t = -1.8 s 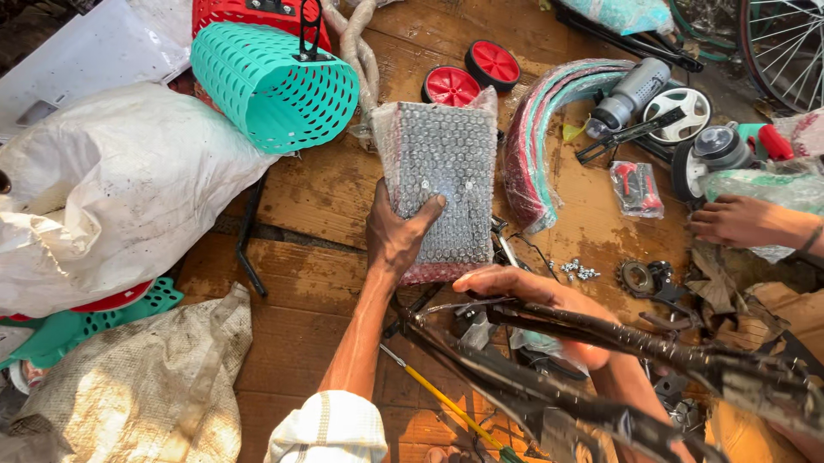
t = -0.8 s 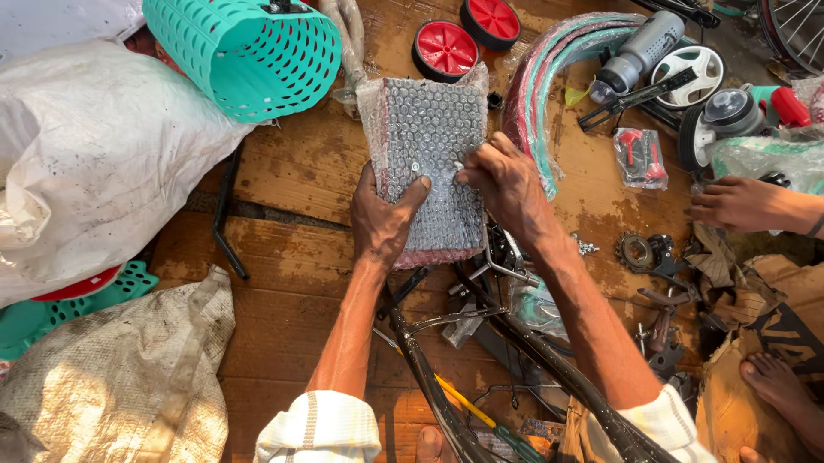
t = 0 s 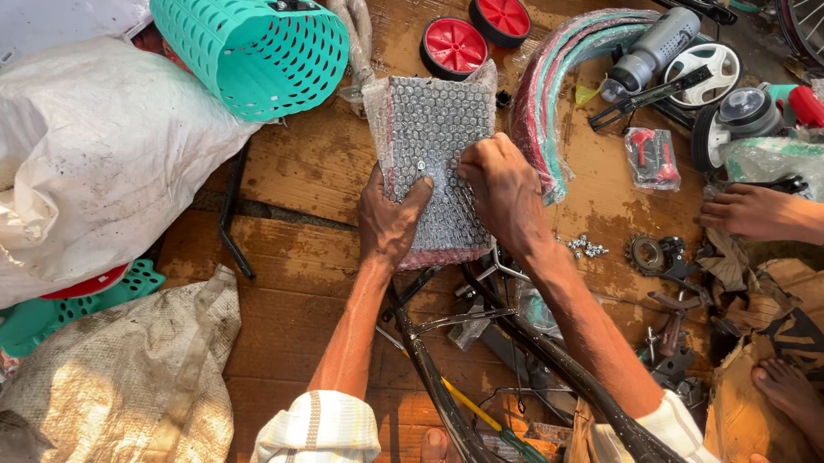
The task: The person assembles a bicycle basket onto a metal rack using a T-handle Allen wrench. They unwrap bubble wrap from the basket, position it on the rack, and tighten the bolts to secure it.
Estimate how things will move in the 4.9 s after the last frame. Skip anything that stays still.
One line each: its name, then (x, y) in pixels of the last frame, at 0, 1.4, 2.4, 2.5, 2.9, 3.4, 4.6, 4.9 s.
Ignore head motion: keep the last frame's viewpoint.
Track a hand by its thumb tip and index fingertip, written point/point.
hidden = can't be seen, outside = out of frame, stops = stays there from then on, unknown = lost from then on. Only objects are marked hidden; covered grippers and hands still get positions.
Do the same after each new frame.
bubble-wrapped rectangular pad: (435, 167) (432, 166) (439, 169) (440, 169) (439, 108) (462, 96) (456, 86) (465, 87)
black metal bicycle rack: (541, 386) (541, 386) (541, 386) (544, 378) (544, 87) (485, 77) (481, 45) (475, 43)
left hand: (429, 180)/(383, 161) (436, 174)/(396, 162) (423, 167)/(383, 163) (421, 171)/(377, 163) (410, 140)/(409, 129) (394, 133)/(409, 118) (430, 141)/(381, 106) (449, 40)/(401, 25)
right hand: (461, 168)/(469, 164) (427, 159)/(427, 154) (530, 330)/(523, 292) (527, 359)/(520, 305) (560, 146)/(553, 164) (528, 77)/(534, 58) (514, 76)/(506, 83) (519, 77)/(498, 95)

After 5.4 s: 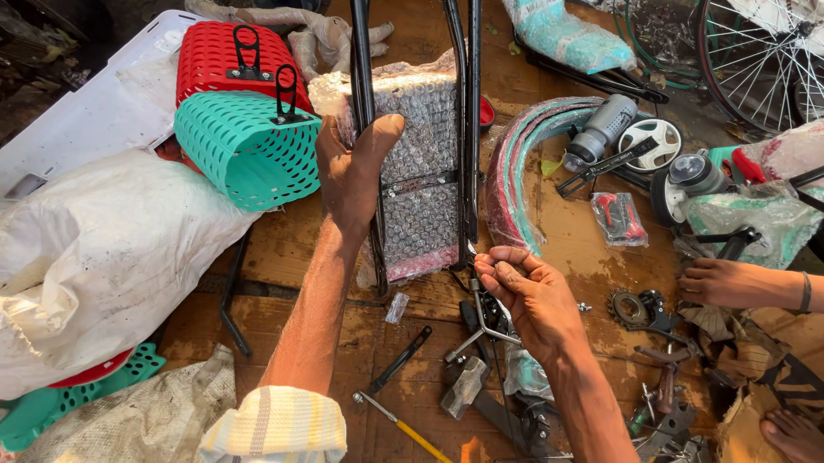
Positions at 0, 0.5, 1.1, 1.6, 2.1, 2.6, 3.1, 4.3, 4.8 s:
bubble-wrapped rectangular pad: (417, 167) (420, 159) (423, 154) (425, 154) (425, 155) (426, 154) (427, 156) (420, 162) (430, 155)
black metal bicycle rack: (417, 129) (420, 129) (422, 138) (419, 145) (420, 147) (419, 145) (420, 147) (416, 146) (423, 141)
small silver nut: hidden (413, 214) (390, 196) (387, 194) (388, 195) (389, 196) (393, 193) (393, 194) hidden
left hand: (395, 127)/(335, 122) (398, 128)/(348, 120) (399, 126)/(384, 103) (396, 124)/(378, 112) (396, 129)/(370, 109) (397, 131)/(378, 113) (395, 131)/(375, 115) (396, 132)/(363, 112) (400, 138)/(345, 112)
right hand: (504, 258)/(495, 251) (414, 213)/(410, 200) (399, 202)/(400, 189) (394, 203)/(398, 188) (395, 203)/(398, 189) (395, 206)/(399, 188) (398, 208)/(405, 189) (398, 215)/(408, 220) (395, 200)/(409, 197)

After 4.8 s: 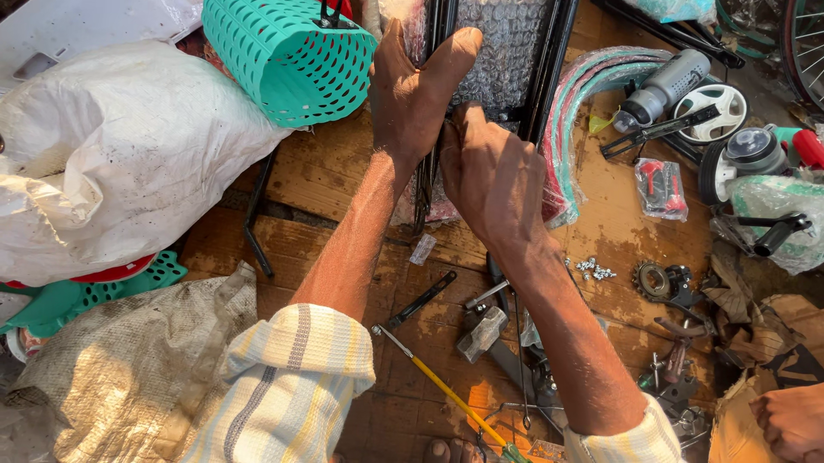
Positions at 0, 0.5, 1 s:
left hand: (468, 56)/(401, 20) (463, 53)/(421, 19) (470, 55)/(423, 21)
right hand: (457, 126)/(475, 124) (470, 141)/(460, 115) (450, 131)/(468, 134)

